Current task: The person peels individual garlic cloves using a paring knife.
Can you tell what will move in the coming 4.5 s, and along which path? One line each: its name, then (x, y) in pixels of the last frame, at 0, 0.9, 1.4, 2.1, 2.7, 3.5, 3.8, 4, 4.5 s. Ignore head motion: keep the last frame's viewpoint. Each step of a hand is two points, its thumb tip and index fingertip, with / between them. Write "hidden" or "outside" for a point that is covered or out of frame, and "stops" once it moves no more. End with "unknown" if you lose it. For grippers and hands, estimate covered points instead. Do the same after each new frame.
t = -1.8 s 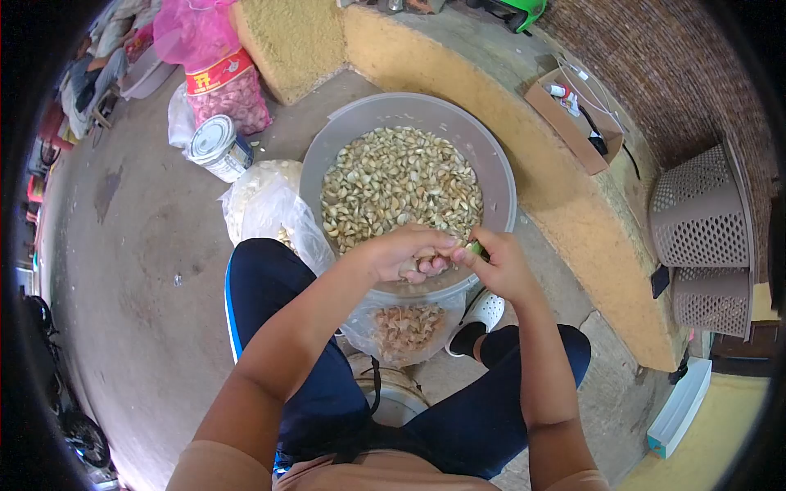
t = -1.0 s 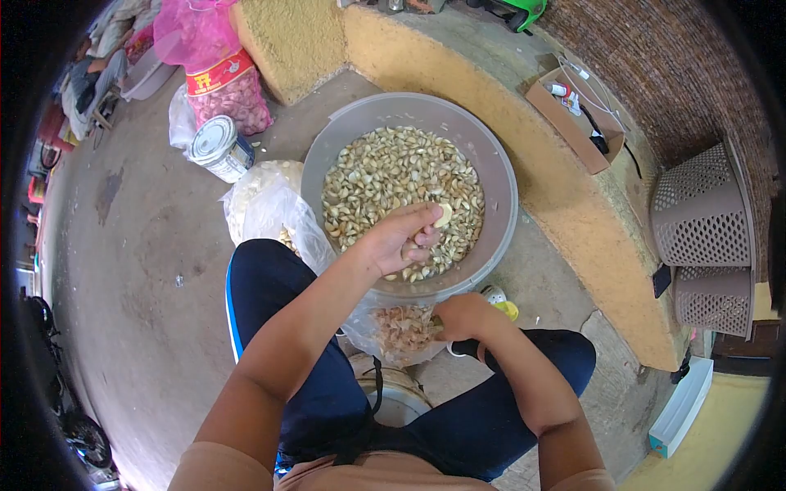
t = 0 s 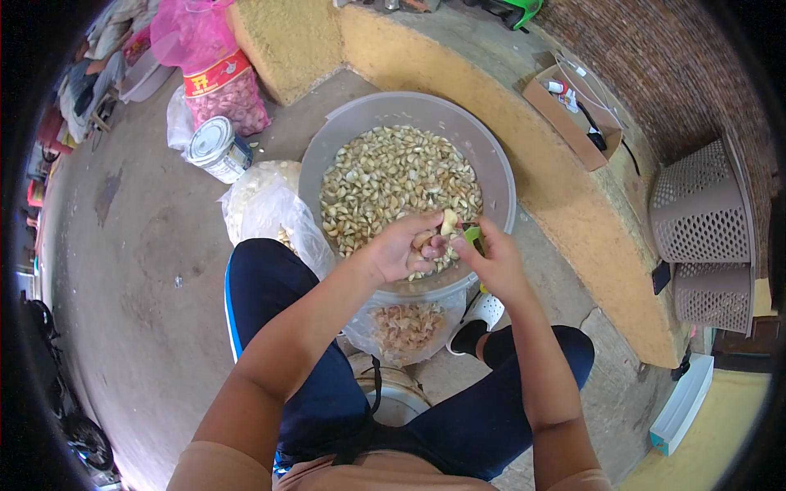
left hand: (437, 213)/(452, 223) (441, 219)/(448, 229) (443, 222)/(448, 227) (445, 221)/(447, 229) (443, 222)/(445, 227) (446, 224)/(442, 236) (446, 223)/(448, 233) stops

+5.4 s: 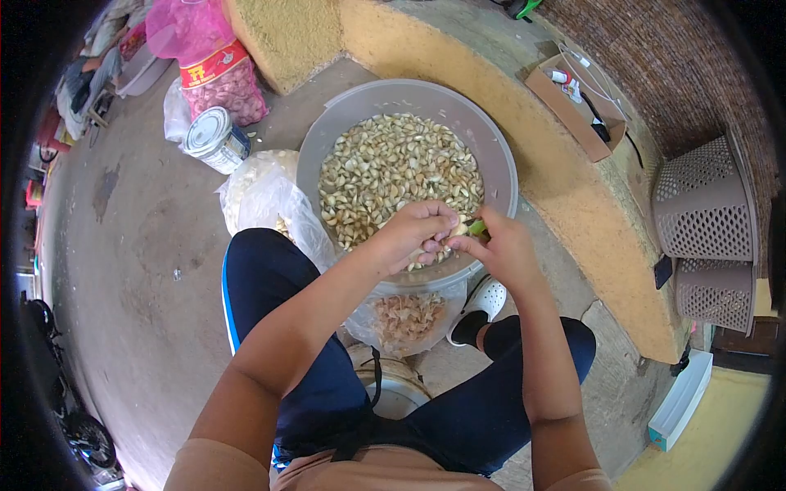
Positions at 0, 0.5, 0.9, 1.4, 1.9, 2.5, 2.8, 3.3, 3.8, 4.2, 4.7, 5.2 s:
yellow-green paring knife: (478, 228) (477, 225) (474, 228) (466, 230) (479, 220) (478, 223) (473, 226) (470, 231) (479, 226) (473, 221) (476, 229) (465, 265)
large garlic clove: (459, 228) (458, 227) (457, 227) (455, 218) (454, 217) (458, 222) (456, 221) (456, 212) (418, 203) (368, 215) hidden hidden
left hand: (453, 219)/(455, 223) (452, 219)/(454, 222) (450, 218)/(453, 222) (446, 211)/(443, 219) (443, 206)/(443, 216) (448, 213)/(437, 229) (447, 212)/(436, 228) (443, 205)/(444, 215) (415, 198)/(413, 201) (367, 211)/(364, 215) (343, 217)/(352, 217) (437, 215)/(454, 199)
right hand: (452, 244)/(483, 229) (451, 241)/(484, 227) (449, 239)/(480, 228) (444, 233)/(471, 234) (451, 240)/(481, 221) (452, 236)/(480, 227) (450, 236)/(477, 229) (448, 235)/(467, 230) (466, 232)/(487, 230) (464, 219)/(479, 231) (459, 225)/(474, 230) (440, 229)/(438, 231)

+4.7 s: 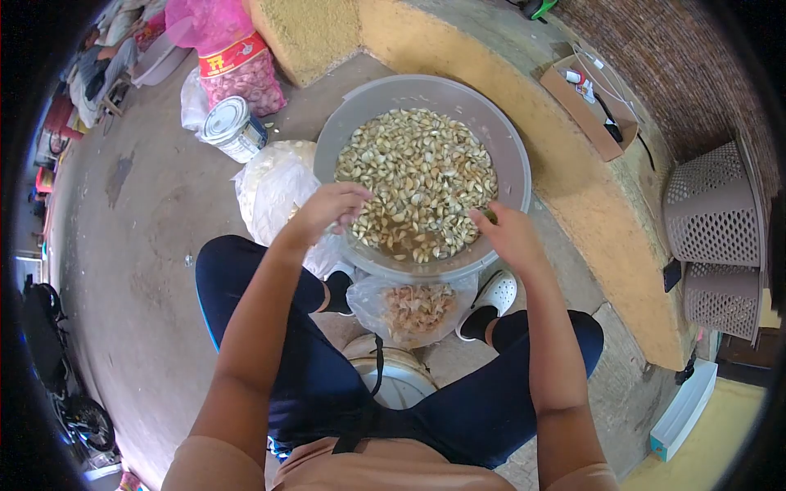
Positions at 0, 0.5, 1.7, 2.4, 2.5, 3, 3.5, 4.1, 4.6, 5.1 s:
yellow-green paring knife: (490, 217) (479, 251) (440, 295) (494, 228) (494, 229) (493, 212) (492, 208) (490, 209) (483, 224) (486, 218)
slender garlic clove: hidden hidden (447, 179) (469, 201) (470, 204) (472, 202) (471, 202) (476, 196) (471, 221) (464, 200)
left hand: (361, 201)/(369, 201) (454, 199)/(470, 187) (442, 179)/(452, 186) (468, 208)/(469, 198) (468, 211)/(470, 200) (471, 208)/(473, 201) (466, 208)/(469, 199) (467, 203)/(468, 188) (471, 212)/(463, 231) (459, 185)/(467, 198)
right hand: (474, 212)/(488, 219) (455, 214)/(453, 217) (446, 306)/(455, 294) (471, 207)/(475, 222) (474, 203)/(477, 223) (476, 204)/(477, 222) (474, 201)/(485, 220) (471, 204)/(483, 218) (464, 232)/(483, 232) (470, 220)/(486, 226)

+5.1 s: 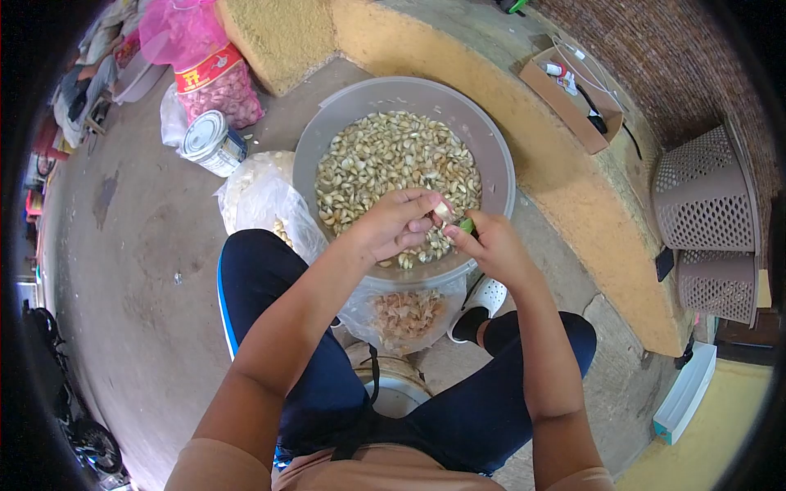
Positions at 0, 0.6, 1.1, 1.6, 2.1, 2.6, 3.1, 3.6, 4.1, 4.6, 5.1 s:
yellow-green paring knife: (465, 227) (441, 279) (452, 246) (479, 218) (475, 216) (475, 217) (473, 218) (439, 291) (480, 246) (471, 224) (468, 222)
slender garlic clove: (441, 210) (436, 193) (442, 201) (453, 208) (454, 208) (452, 205) (447, 204) (439, 195) (440, 208) (445, 214) (444, 216)
left hand: (434, 195)/(444, 207) (425, 192)/(436, 187) (436, 204)/(437, 196) (444, 212)/(443, 204) (449, 214)/(449, 205) (449, 215)/(450, 202) (442, 213)/(442, 198) (436, 198)/(437, 190) (439, 219)/(439, 205) (450, 226)/(445, 210) (442, 228)/(445, 212)
right hand: (448, 230)/(466, 235) (436, 293)/(454, 282) (447, 264)/(451, 253) (462, 216)/(468, 219) (453, 215)/(469, 223) (455, 210)/(463, 224) (454, 212)/(458, 230) (433, 303)/(450, 291) (455, 223)/(456, 226) (452, 224)/(461, 233) (451, 225)/(464, 232)

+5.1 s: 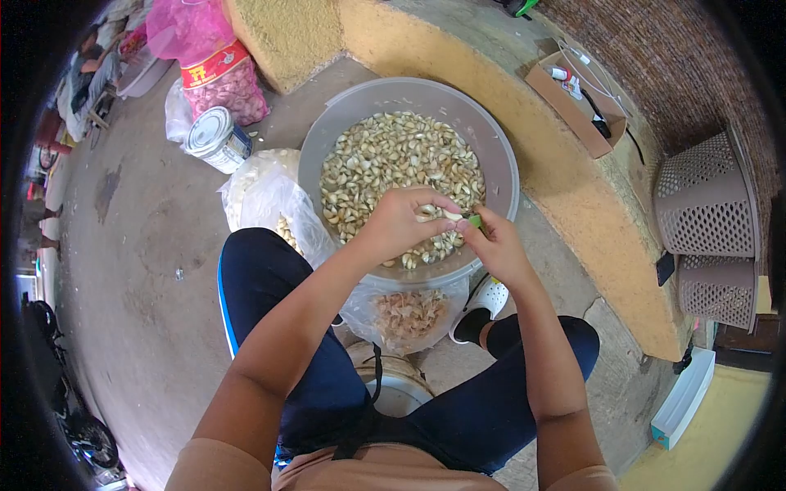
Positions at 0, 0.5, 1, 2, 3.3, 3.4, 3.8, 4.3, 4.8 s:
yellow-green paring knife: (475, 222) (476, 225) (483, 233) (416, 308) (483, 217) (482, 215) (507, 241) (494, 230) (483, 223)
left hand: (450, 228)/(453, 212) (451, 227)/(453, 214) (446, 232)/(451, 217) (285, 225)/(279, 211) (450, 190)/(462, 224) (454, 190)/(465, 225) (457, 197)/(463, 202) (456, 212)/(452, 204) (446, 216)/(438, 211)
right hand: (459, 225)/(470, 232) (459, 226)/(471, 232) (460, 235)/(462, 247) (425, 318)/(424, 302) (462, 221)/(467, 206) (459, 221)/(465, 208) (476, 211)/(476, 211) (466, 210)/(478, 215) (460, 215)/(466, 203)

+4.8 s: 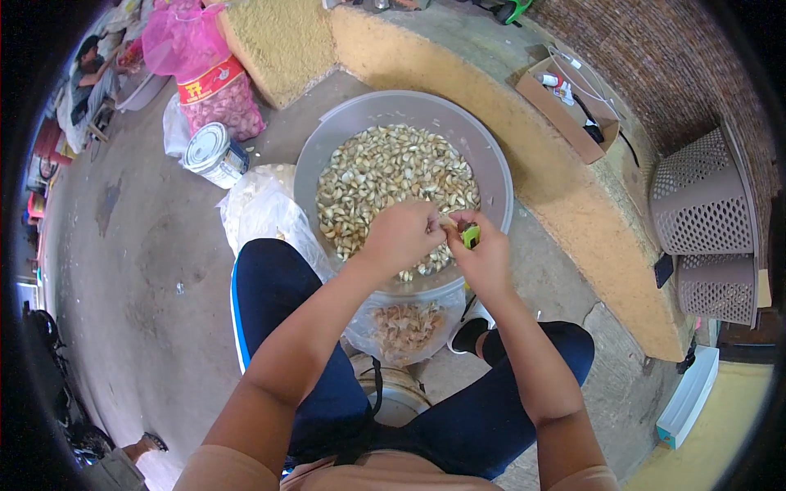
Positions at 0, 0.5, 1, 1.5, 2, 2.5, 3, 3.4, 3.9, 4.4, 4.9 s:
yellow-green paring knife: (472, 237) (480, 238) (472, 242) (484, 260) (482, 265) (483, 264) (482, 264) (490, 262) (496, 264) stops
small garlic clove: (447, 222) (448, 221) (447, 228) (453, 235) (459, 226) (456, 230) (451, 233) (458, 239) (465, 231) (453, 242) (456, 262)
left hand: (435, 230)/(427, 226) (438, 228)/(435, 227) (440, 237)/(430, 232) (443, 239)/(439, 244) (445, 233)/(445, 236) (446, 235)/(445, 223) (439, 240)/(430, 238) (441, 241)/(439, 250) (451, 230)/(443, 233) (443, 247)/(438, 241) (450, 267)/(439, 265)
right hand: (448, 229)/(455, 218) (454, 229)/(457, 224) (449, 238)/(457, 225) (459, 236)/(453, 227) (469, 225)/(459, 225) (460, 226)/(460, 233) (454, 235)/(456, 235) (462, 238)/(455, 234) (471, 231)/(464, 232) (459, 238)/(455, 245) (460, 267)/(459, 267)

